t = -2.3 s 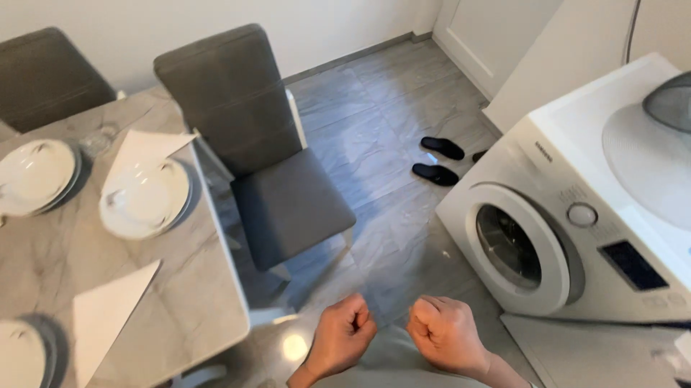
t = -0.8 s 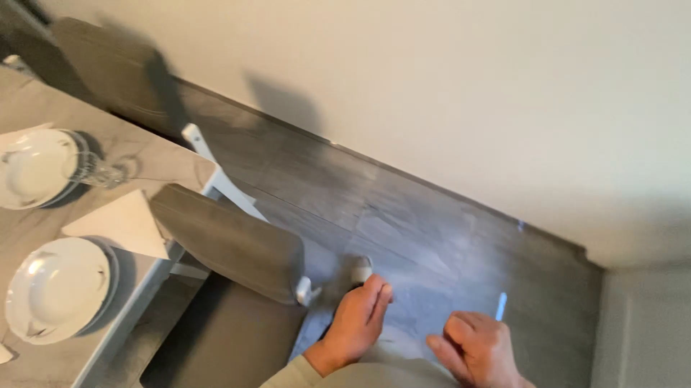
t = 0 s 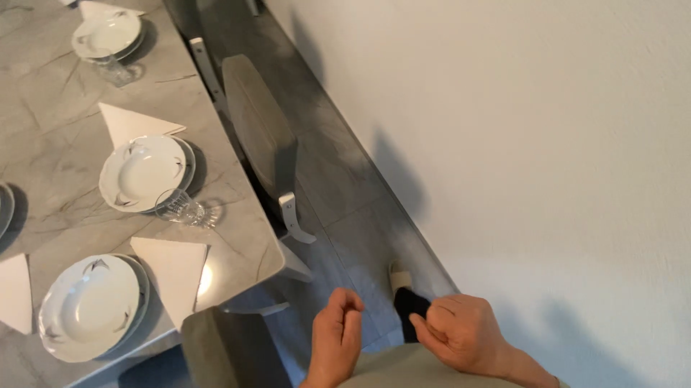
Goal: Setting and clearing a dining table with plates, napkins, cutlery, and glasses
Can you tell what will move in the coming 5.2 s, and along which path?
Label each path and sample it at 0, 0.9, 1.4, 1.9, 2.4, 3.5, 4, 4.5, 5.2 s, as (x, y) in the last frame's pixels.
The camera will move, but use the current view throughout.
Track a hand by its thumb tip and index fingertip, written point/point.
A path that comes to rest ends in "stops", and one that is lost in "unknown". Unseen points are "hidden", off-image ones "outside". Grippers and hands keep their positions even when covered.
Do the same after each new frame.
clear ribbed drinking glass: (184, 208) (184, 208) (180, 225) (188, 163) (201, 88) (335, 261) outside outside outside
clear ribbed drinking glass: (114, 71) (114, 71) (114, 71) (114, 71) (121, 93) (266, 156) (313, 387) outside outside
left hand: (351, 312)/(359, 311) (199, 195)/(162, 209) (190, 209)/(157, 242) (199, 151)/(162, 175) (210, 79)/(174, 94) (333, 237)/(325, 290) outside outside outside
right hand: (414, 315)/(449, 335) (300, 47)/(318, 42) (228, 30)/(243, 15) (167, 48)/(171, 42) (125, 101)/(95, 80) (289, 169)/(227, 171) (345, 382)/outside outside outside

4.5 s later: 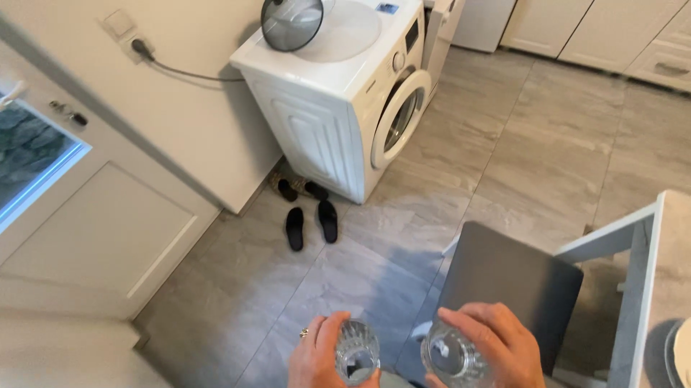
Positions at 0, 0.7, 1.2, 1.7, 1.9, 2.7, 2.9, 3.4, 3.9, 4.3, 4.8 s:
clear ribbed drinking glass: (355, 350) (375, 172) (460, 60) outside outside outside outside outside outside outside outside
clear ribbed drinking glass: (456, 354) (454, 227) (514, 74) (595, 1) outside outside outside outside outside outside outside
left hand: (375, 369)/(349, 314) (380, 189)/(382, 153) (459, 77)/(465, 46) (547, 12)/outside outside outside outside outside outside outside outside
right hand: (424, 368)/(444, 310) (472, 237)/(471, 212) (497, 87)/(521, 63) (579, 14)/outside outside outside outside outside outside outside outside

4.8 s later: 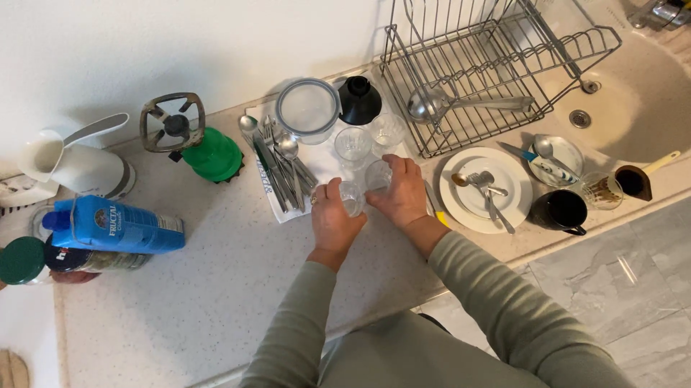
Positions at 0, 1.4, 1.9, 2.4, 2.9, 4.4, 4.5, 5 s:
left hand: (357, 215)/(339, 181) (359, 238)/(326, 193) (390, 310)/(383, 283) outside outside outside outside outside
right hand: (366, 197)/(386, 158) (383, 228)/(400, 186) (433, 323)/(446, 333) outside outside outside outside outside

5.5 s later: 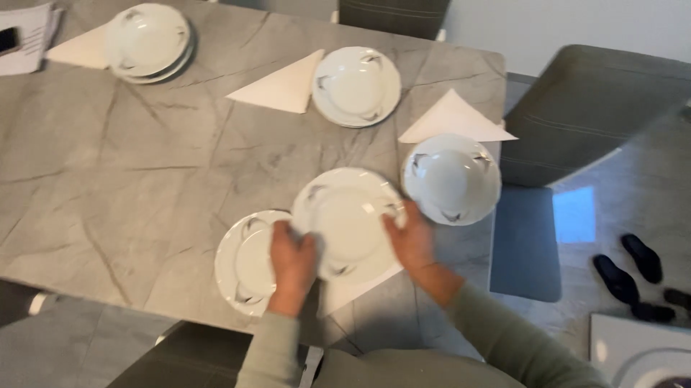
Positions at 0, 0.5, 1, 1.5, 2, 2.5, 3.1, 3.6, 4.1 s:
white patterned soup plate: (349, 223) (450, 179) (446, 179) (446, 179) (458, 187) (426, 314) outside outside outside
white patterned soup plate: (451, 179) hidden hidden hidden (457, 191) (427, 318) outside outside outside
left hand: (308, 237)/(291, 227) (407, 181)/(398, 170) (407, 181)/(397, 170) (407, 180)/(397, 171) (419, 191)/(401, 180) (375, 316)/(353, 307) outside outside outside
right hand: (385, 216)/(401, 203) (476, 182)/(501, 177) (471, 182)/(495, 178) (472, 183)/(496, 184) (486, 186)/(512, 187) (465, 285)/(475, 277) outside outside outside

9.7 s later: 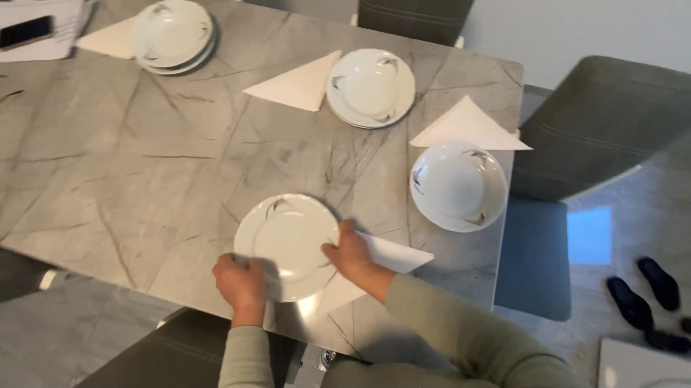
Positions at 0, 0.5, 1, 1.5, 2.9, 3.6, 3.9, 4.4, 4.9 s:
white patterned flat plate: (287, 247) (456, 190) (458, 187) (457, 186) outside outside outside outside outside
white patterned flat plate: (458, 185) hidden hidden hidden outside outside outside outside outside
left hand: (251, 263)/(237, 258) (416, 194)/(402, 185) (422, 191)/(409, 182) (421, 189)/(410, 183) outside outside outside outside outside
right hand: (327, 245)/(342, 229) (486, 196)/(509, 190) (487, 194)/(506, 192) (487, 195)/(505, 192) outside outside outside outside outside

